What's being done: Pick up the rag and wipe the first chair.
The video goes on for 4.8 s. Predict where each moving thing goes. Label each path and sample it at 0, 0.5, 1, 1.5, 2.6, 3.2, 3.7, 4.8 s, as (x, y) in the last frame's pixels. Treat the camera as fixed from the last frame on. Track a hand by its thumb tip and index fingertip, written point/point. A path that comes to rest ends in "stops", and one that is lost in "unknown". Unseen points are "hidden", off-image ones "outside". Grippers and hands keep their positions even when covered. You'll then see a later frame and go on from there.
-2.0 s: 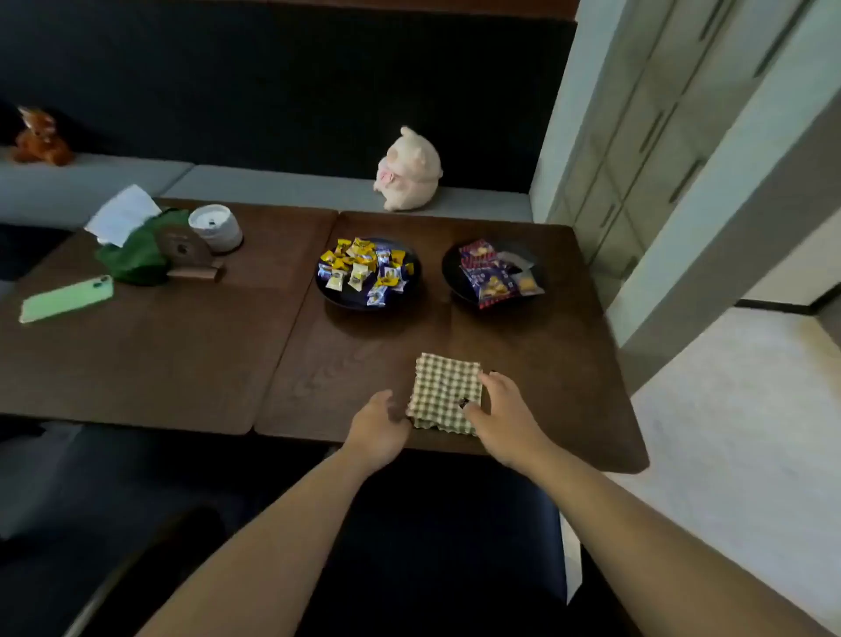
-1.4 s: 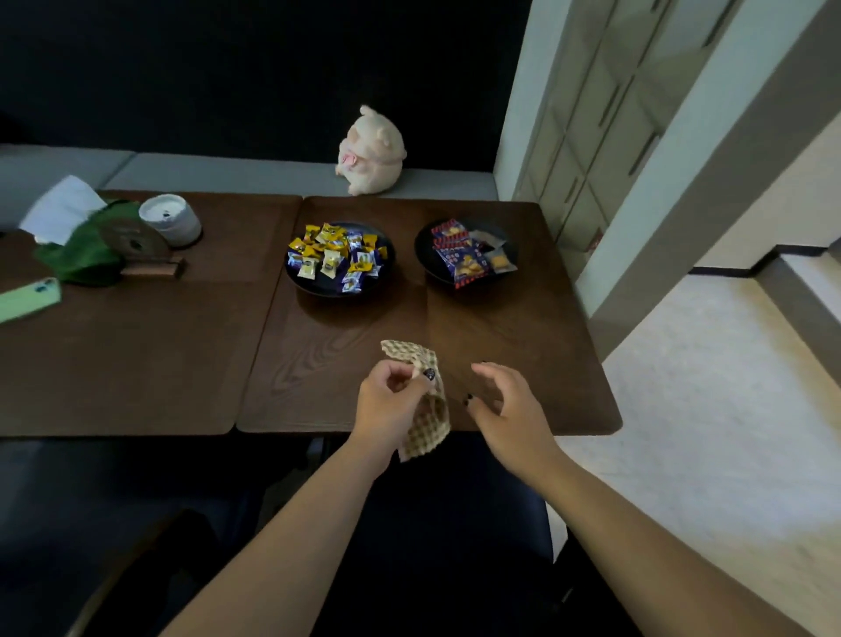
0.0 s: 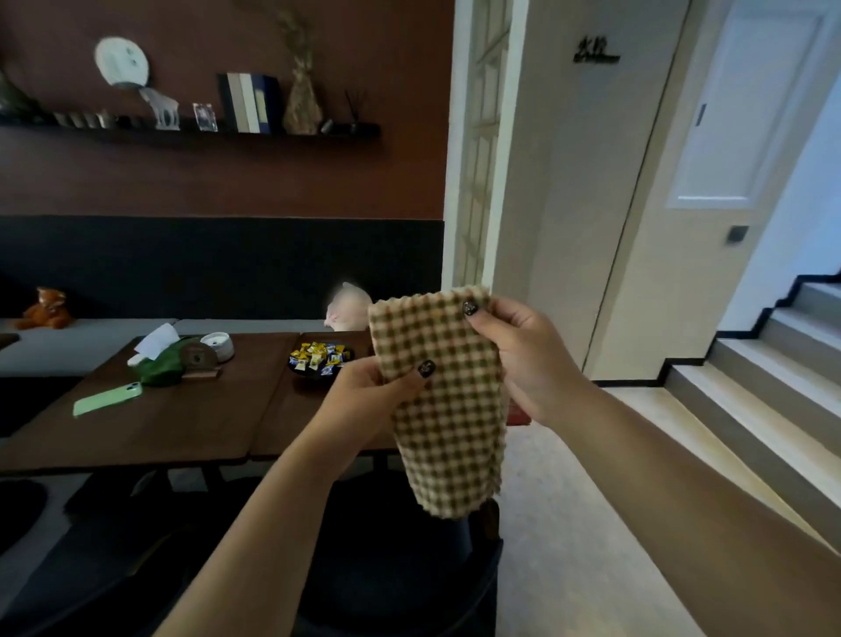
green and beige checkered rag: (444, 401) (392, 385) (344, 405) (358, 420) (456, 451) (593, 536) (492, 516) (490, 496)
left hand: (426, 369)/(431, 370) (395, 353)/(394, 347) (334, 324)/(335, 328) (346, 349)/(356, 342) (410, 414)/(423, 411) (481, 513)/(484, 506) (459, 516)/(460, 508) (475, 508)/(498, 508)
right hand: (465, 314)/(452, 303) (434, 359)/(437, 330) (370, 447)/(382, 414) (396, 417)/(393, 400) (460, 430)/(478, 381) (598, 518)/(602, 519) (487, 535)/(497, 512) (480, 511)/(477, 491)

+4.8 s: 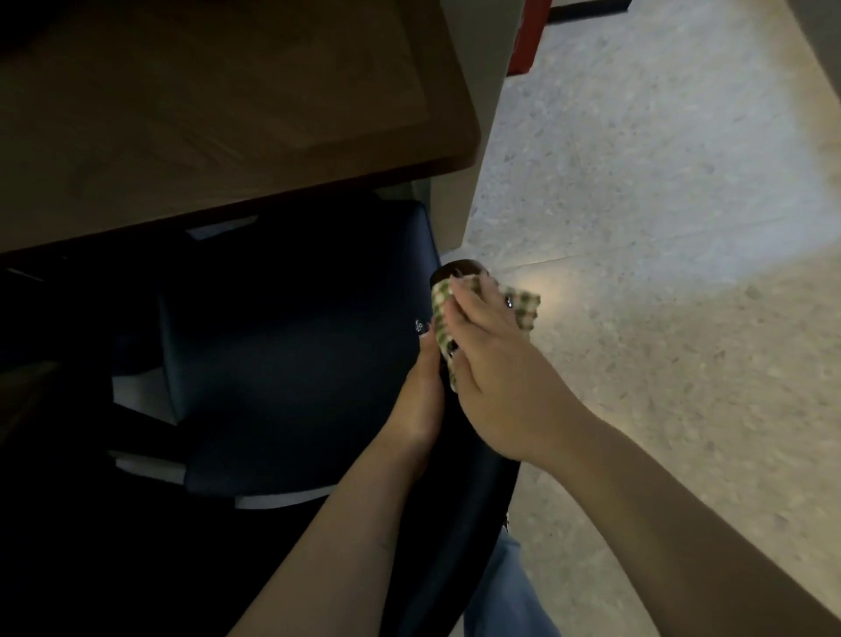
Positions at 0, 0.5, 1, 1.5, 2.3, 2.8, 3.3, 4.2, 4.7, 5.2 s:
green and beige checkered rag: (476, 305) (440, 294) (455, 259) (494, 321) (486, 359) (560, 320) (482, 357) (503, 284) (497, 401) (459, 506)
left hand: (439, 324)/(495, 331) (387, 336)/(443, 333) (352, 343)/(396, 341) (462, 318)/(455, 304) (448, 319)/(467, 333) (482, 275)/(464, 286) (487, 257)/(459, 259) (500, 258)/(468, 268) (474, 286)/(498, 327) (363, 532)/(375, 524)
right hand: (450, 344)/(444, 286) (427, 287)/(410, 302) (417, 307)/(423, 319) (487, 296)/(458, 308) (489, 350)/(468, 347) (560, 324)/(553, 310) (486, 347)/(472, 361) (519, 291)/(494, 282) (527, 413)/(493, 387) (423, 582)/(426, 533)

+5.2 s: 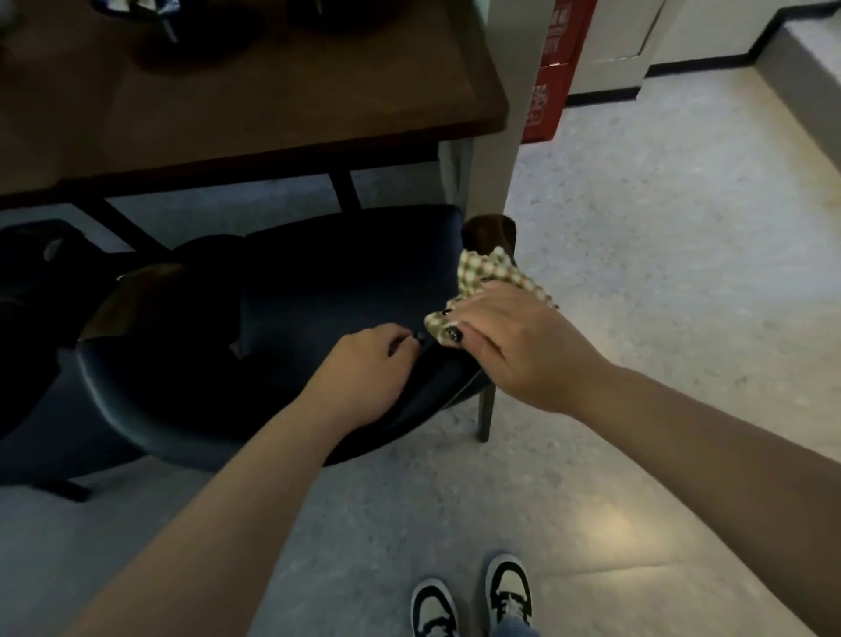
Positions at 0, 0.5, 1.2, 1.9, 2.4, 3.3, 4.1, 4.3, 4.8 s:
green and beige checkered rag: (486, 282) (487, 261) (419, 353) (198, 409) (146, 319) (208, 317) (243, 309) (233, 314) (208, 327)
left hand: (413, 337)/(419, 349) (316, 389)/(325, 390) (288, 376)/(298, 340) (77, 287)/(131, 289) (23, 322)/(114, 309) (104, 298)/(130, 293) (112, 301)/(118, 287) stops
right hand: (459, 328)/(461, 322) (487, 295)/(476, 285) (389, 394)/(392, 375) (139, 421)/(158, 396) (72, 322)/(104, 298) (189, 265)/(183, 283) (252, 293)/(240, 302) (213, 349)/(209, 357) (195, 330)/(200, 322)

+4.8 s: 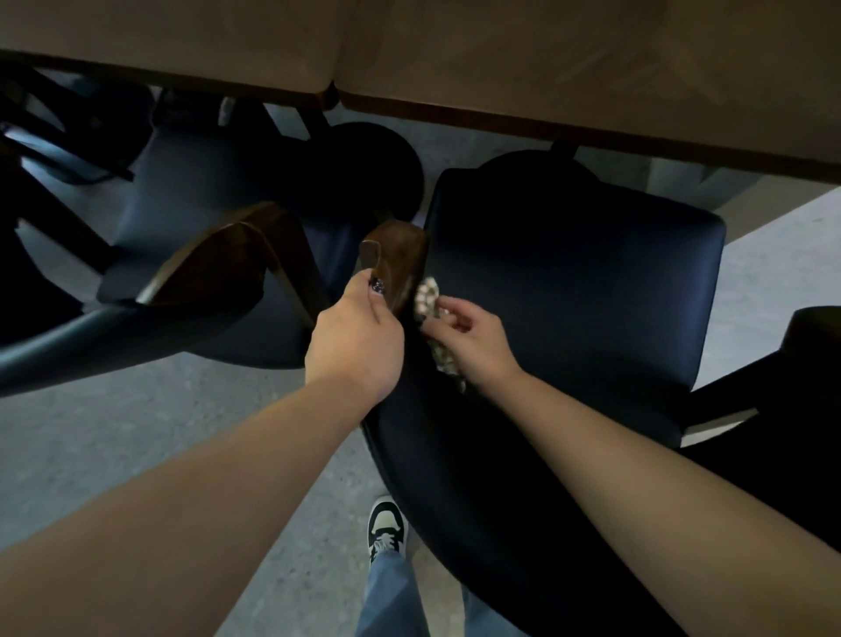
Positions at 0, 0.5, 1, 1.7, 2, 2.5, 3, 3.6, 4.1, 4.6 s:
green and beige checkered rag: (434, 322) (425, 332) (484, 365) (444, 437) (485, 400) (472, 479) (494, 408) (540, 513) (524, 436) (617, 595)
left hand: (375, 286)/(369, 260) (373, 285)/(368, 259) (372, 282)/(367, 257) (373, 282)/(366, 257) (384, 279)/(376, 263) (401, 305)/(375, 268) (481, 409)/(456, 413) (499, 449)/(457, 438) (508, 476)/(492, 453) (557, 510)/(525, 501)
right hand: (421, 323)/(425, 310) (447, 363)/(417, 331) (487, 361)/(474, 361) (478, 488)/(421, 443) (495, 404)/(491, 415) (504, 544)/(447, 486) (509, 415)/(504, 423) (611, 565)/(518, 520) (555, 444)/(523, 436) outside/(589, 606)

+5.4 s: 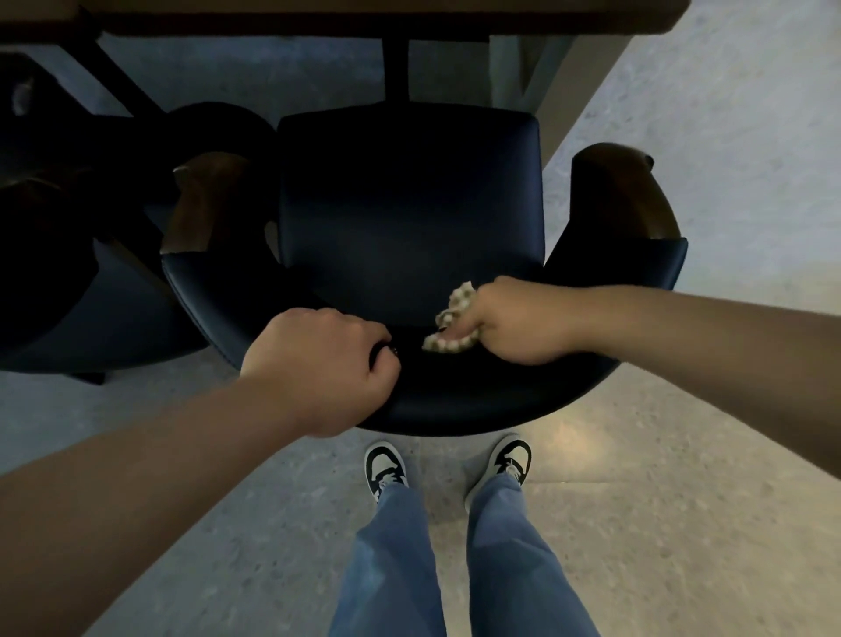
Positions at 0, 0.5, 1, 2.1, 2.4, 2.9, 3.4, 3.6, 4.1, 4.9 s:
green and beige checkered rag: (453, 322) (489, 291) (500, 322) (472, 305) (508, 304) (530, 299) (622, 249) (618, 261) (605, 293) (583, 343)
left hand: (393, 340)/(387, 342) (460, 344)/(448, 343) (460, 344)/(448, 341) (524, 340)/(502, 333) (523, 339)/(503, 327) (523, 345)/(501, 337) (525, 344)/(503, 320) (525, 340)/(504, 327) (515, 335)/(487, 366) (501, 324)/(522, 288)
right hand: (482, 324)/(434, 338) (515, 278)/(475, 286) (541, 311)/(487, 332) (477, 304)/(489, 307) (539, 287)/(523, 305) (567, 305)/(524, 327) (667, 265)/(611, 261) (652, 292)/(607, 281) (574, 316)/(554, 301) (613, 357)/(579, 346)

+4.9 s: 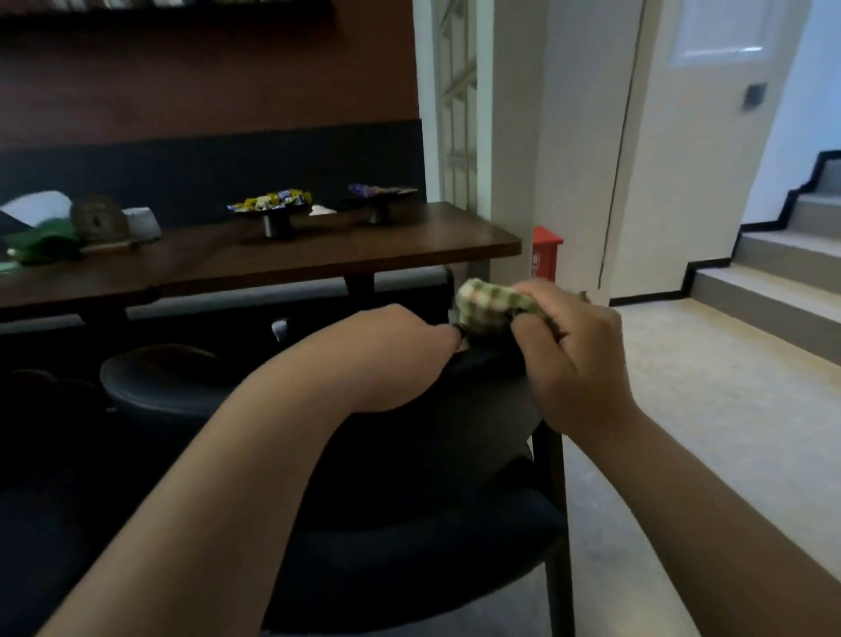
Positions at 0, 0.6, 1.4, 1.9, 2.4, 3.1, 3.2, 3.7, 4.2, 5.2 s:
green and beige checkered rag: (491, 306) (620, 315) (586, 303) (585, 332) (552, 406) (556, 405) (574, 366) (539, 438) (561, 333) (548, 350)
left hand: (431, 358)/(449, 340) (577, 336)/(539, 337) (570, 340)/(548, 335) (564, 335)/(532, 339) (550, 345)/(532, 337) (511, 410)/(479, 383) (540, 387)/(482, 385) (528, 373)/(481, 394) (497, 315)/(456, 381) (493, 319)/(465, 373)
right hand: (521, 301)/(497, 323) (614, 334)/(624, 285) (577, 326)/(582, 286) (570, 354)/(568, 317) (529, 438)/(539, 390) (529, 434)/(540, 387) (542, 398)/(555, 350) (510, 469)/(534, 424) (532, 366)/(572, 317) (509, 386)/(552, 326)

